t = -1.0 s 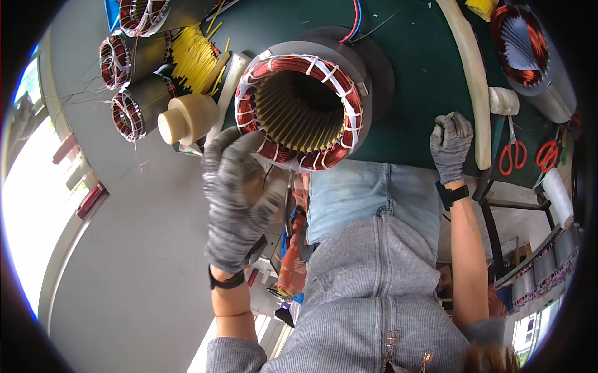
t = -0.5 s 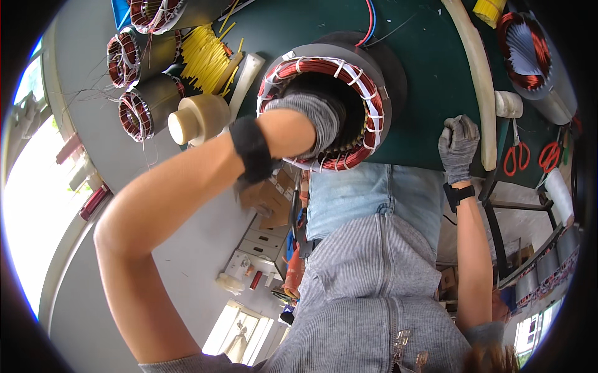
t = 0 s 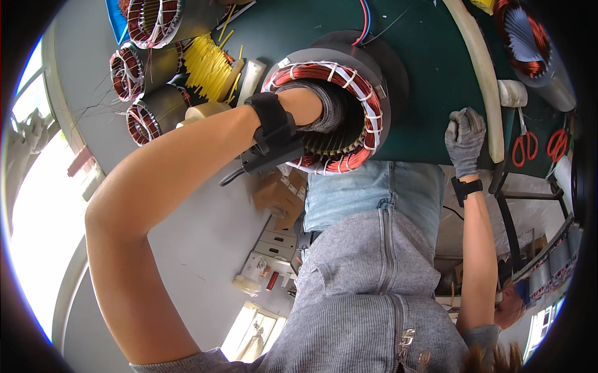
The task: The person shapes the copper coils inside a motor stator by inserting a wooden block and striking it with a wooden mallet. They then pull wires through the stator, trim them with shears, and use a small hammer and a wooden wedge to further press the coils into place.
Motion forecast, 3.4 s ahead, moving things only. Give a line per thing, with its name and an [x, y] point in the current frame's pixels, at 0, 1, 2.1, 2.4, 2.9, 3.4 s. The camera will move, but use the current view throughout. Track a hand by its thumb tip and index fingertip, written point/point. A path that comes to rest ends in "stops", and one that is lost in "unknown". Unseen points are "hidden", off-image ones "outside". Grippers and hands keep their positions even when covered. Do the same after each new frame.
steel motor stator with laced copper coils: [326, 110] [326, 110] [326, 110] [326, 110] [324, 102] [259, 94]
left hand: [316, 98]/[320, 95] [316, 96]/[320, 90] [311, 120]/[318, 104] [366, 169]/[338, 131] [388, 124]/[358, 111] [304, 130]/[293, 109]
right hand: [452, 121]/[452, 116] [452, 120]/[452, 114] [449, 117]/[450, 111] [447, 118]/[449, 112] [394, 95]/[392, 84] [358, 96]/[364, 88]

